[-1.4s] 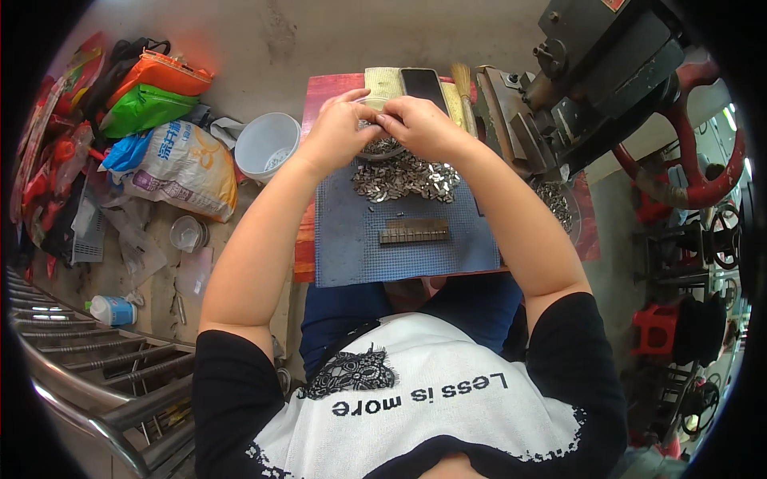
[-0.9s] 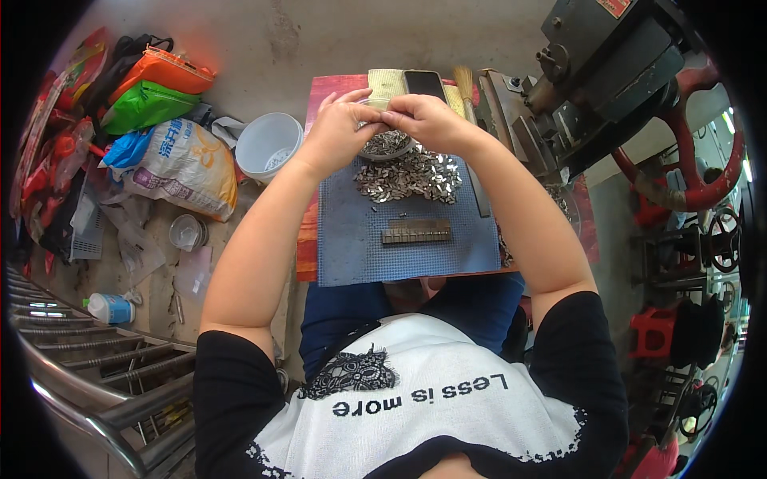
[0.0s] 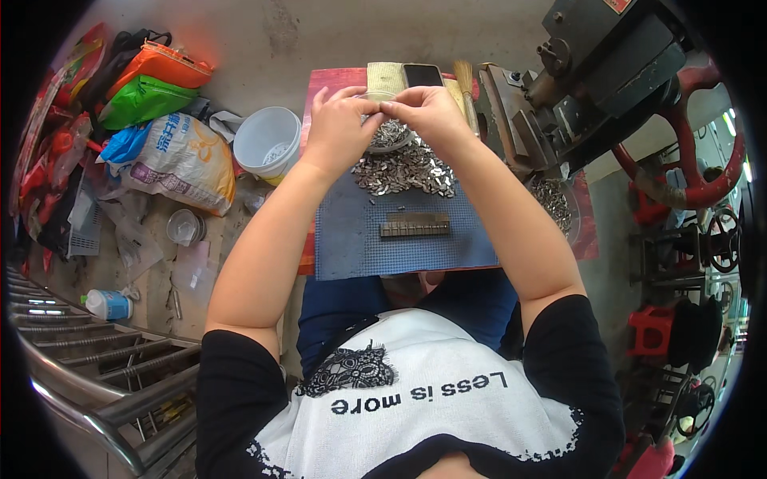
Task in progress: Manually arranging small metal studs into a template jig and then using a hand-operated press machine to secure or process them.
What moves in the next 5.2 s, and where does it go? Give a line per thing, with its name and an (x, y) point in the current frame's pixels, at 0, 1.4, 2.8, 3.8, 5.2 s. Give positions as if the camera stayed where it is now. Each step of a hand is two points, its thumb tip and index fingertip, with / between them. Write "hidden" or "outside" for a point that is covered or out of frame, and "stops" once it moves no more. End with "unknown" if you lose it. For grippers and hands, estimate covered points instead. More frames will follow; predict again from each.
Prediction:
slotted metal template jig: (415, 225) (395, 224) hidden (413, 223) (415, 222)
left hand: (386, 120)/(379, 111) (388, 234)/(377, 219) unknown
right hand: (380, 105)/(383, 107) (387, 217)/(393, 207) (406, 217)/(412, 211) (442, 223)/(444, 215) (434, 211)/(438, 206)

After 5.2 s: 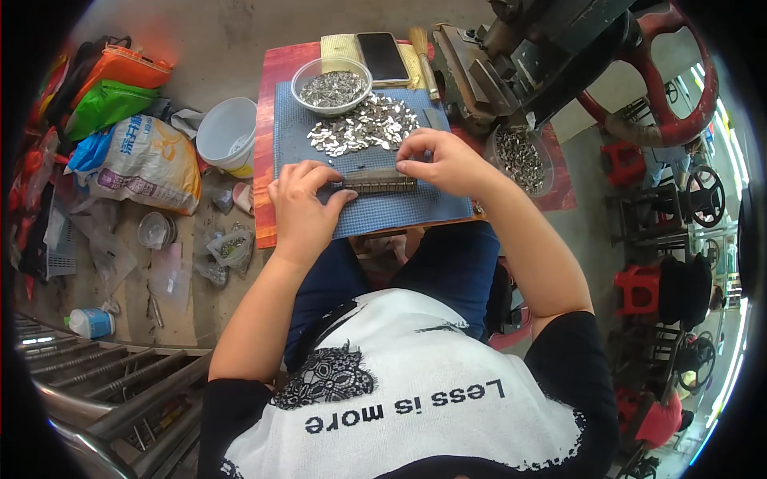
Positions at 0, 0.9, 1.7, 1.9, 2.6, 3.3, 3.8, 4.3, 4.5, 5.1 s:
slotted metal template jig: (379, 182) (374, 183) (372, 186) (369, 187) (497, 90) (495, 91) (495, 88) (485, 71) (485, 71) (492, 92)
flat gray metal cover strip: (434, 121) (434, 121) (371, 178) (367, 181) (498, 84) (495, 89) stops
left hand: (350, 196)/(338, 183) (348, 194)/(336, 185) (342, 182)/(340, 178) (348, 186)/(343, 182) (468, 137)/(438, 61) (502, 122)/(467, 48) (510, 126)/(462, 45) (497, 101)/(451, 26) (499, 100)/(455, 28) (508, 128)/(455, 45)
right hand: (398, 167)/(401, 163) (558, 119)/(558, 112) (399, 187)/(393, 170) (393, 192)/(387, 176) (502, 101)/(513, 96) (511, 78)/(505, 85) (643, 120)/(673, 150) (688, 99)/(698, 100) (688, 100)/(695, 105) (661, 119)/(672, 124)

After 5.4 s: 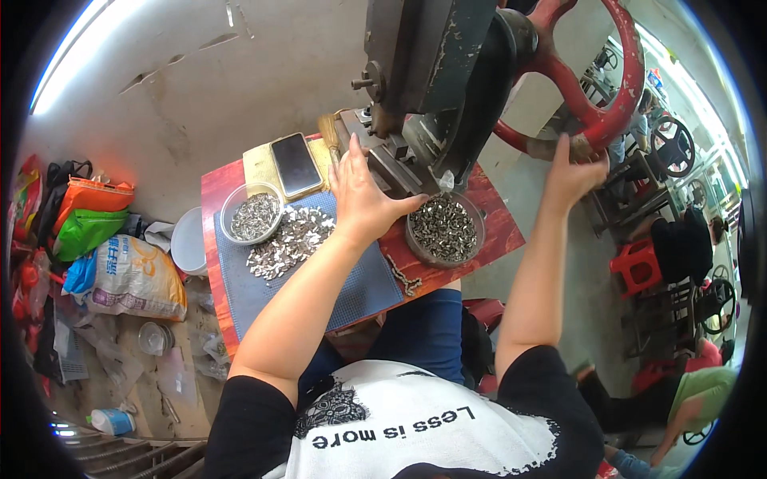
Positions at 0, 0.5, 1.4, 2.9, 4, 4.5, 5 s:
slotted metal template jig: (394, 170) (403, 169) (464, 194) (305, 294) stops
flat gray metal cover strip: (397, 165) (399, 168) (364, 237) hidden (308, 251) stops
left hand: (420, 200)/(350, 136) (419, 199)/(355, 133) (369, 255)/(342, 202) (289, 289)/(286, 284) (285, 302)/(276, 286) (271, 284)/(267, 280) (289, 279)/(287, 271)
right hand: (562, 135)/(590, 141) (419, 165)/(415, 148) (466, 193)/(454, 201) (321, 251)/(324, 244) (347, 243)/(347, 238) (343, 273)/(341, 265) (338, 259)/(336, 251)

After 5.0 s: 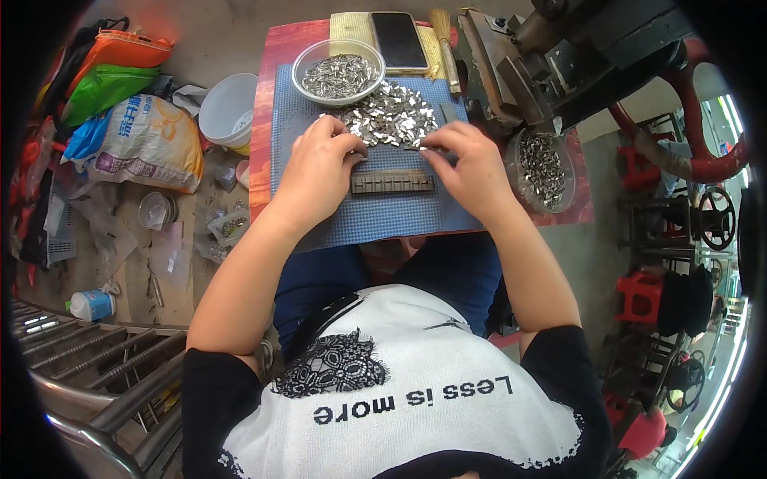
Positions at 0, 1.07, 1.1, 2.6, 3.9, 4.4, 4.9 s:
left hand: (358, 161)/(358, 151) (363, 180)/(360, 169) (364, 181)/(360, 169) (373, 176)/(369, 165) (377, 149)/(376, 138) (347, 190)/(341, 167) (333, 92)/(321, 81)
right hand: (427, 156)/(428, 146) (414, 186)/(413, 176) (414, 186)/(412, 176) (405, 184)/(406, 172) (401, 186)/(398, 176) (419, 189)/(422, 170) (423, 188)/(427, 164)

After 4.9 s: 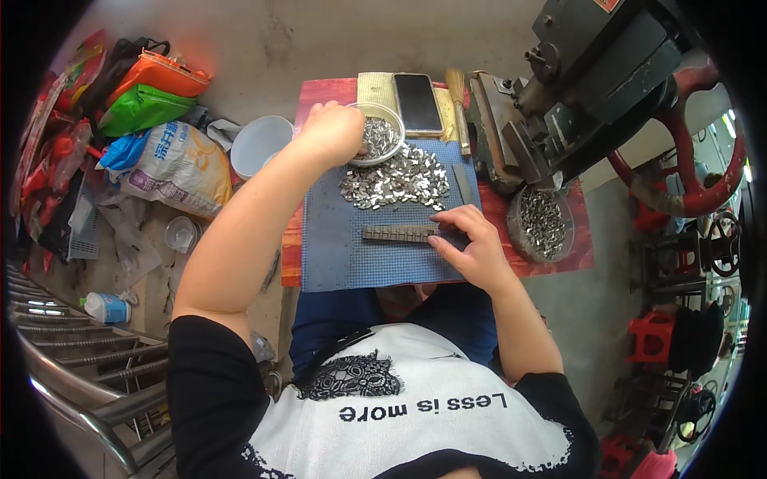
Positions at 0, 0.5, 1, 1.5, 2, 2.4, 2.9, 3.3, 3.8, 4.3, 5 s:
slotted metal template jig: (401, 234) (400, 233) (400, 233) (400, 233) (400, 233) (400, 233) (400, 233) (400, 233) (400, 233) (385, 234) (387, 232)
left hand: (359, 150)/(348, 139) (377, 145)/(375, 134) (378, 137)/(381, 122) (375, 128)/(378, 119) (375, 124)/(376, 115) (372, 126)/(370, 119) (368, 124)/(362, 120) (366, 127)/(355, 121) (354, 194)/(350, 185) (376, 237)/(361, 224) (377, 236)/(362, 224)
right hand: (433, 241)/(438, 220) (407, 145)/(410, 139) (372, 123)/(381, 125) (366, 121)/(380, 125) (364, 112)/(374, 123) (365, 114)/(371, 116) (366, 115)/(372, 116) (363, 117)/(367, 122) (375, 203)/(382, 203) (372, 223)/(381, 212) (387, 226)/(389, 219)

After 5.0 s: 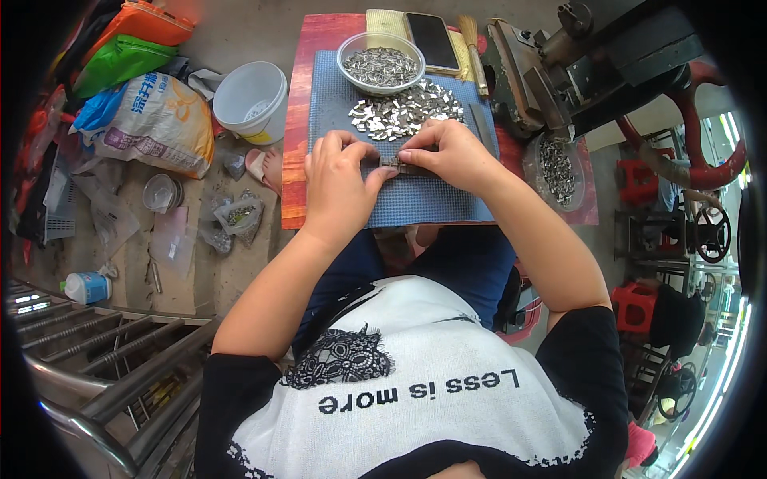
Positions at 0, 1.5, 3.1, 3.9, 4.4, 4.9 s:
slotted metal template jig: (401, 168) (406, 165) (413, 166) (415, 169) stops
right hand: (401, 161)/(401, 155) (425, 162)/(429, 157) (444, 163)/(448, 159) (472, 92)/(474, 92) (475, 139)/(486, 138) (473, 137)/(482, 135)

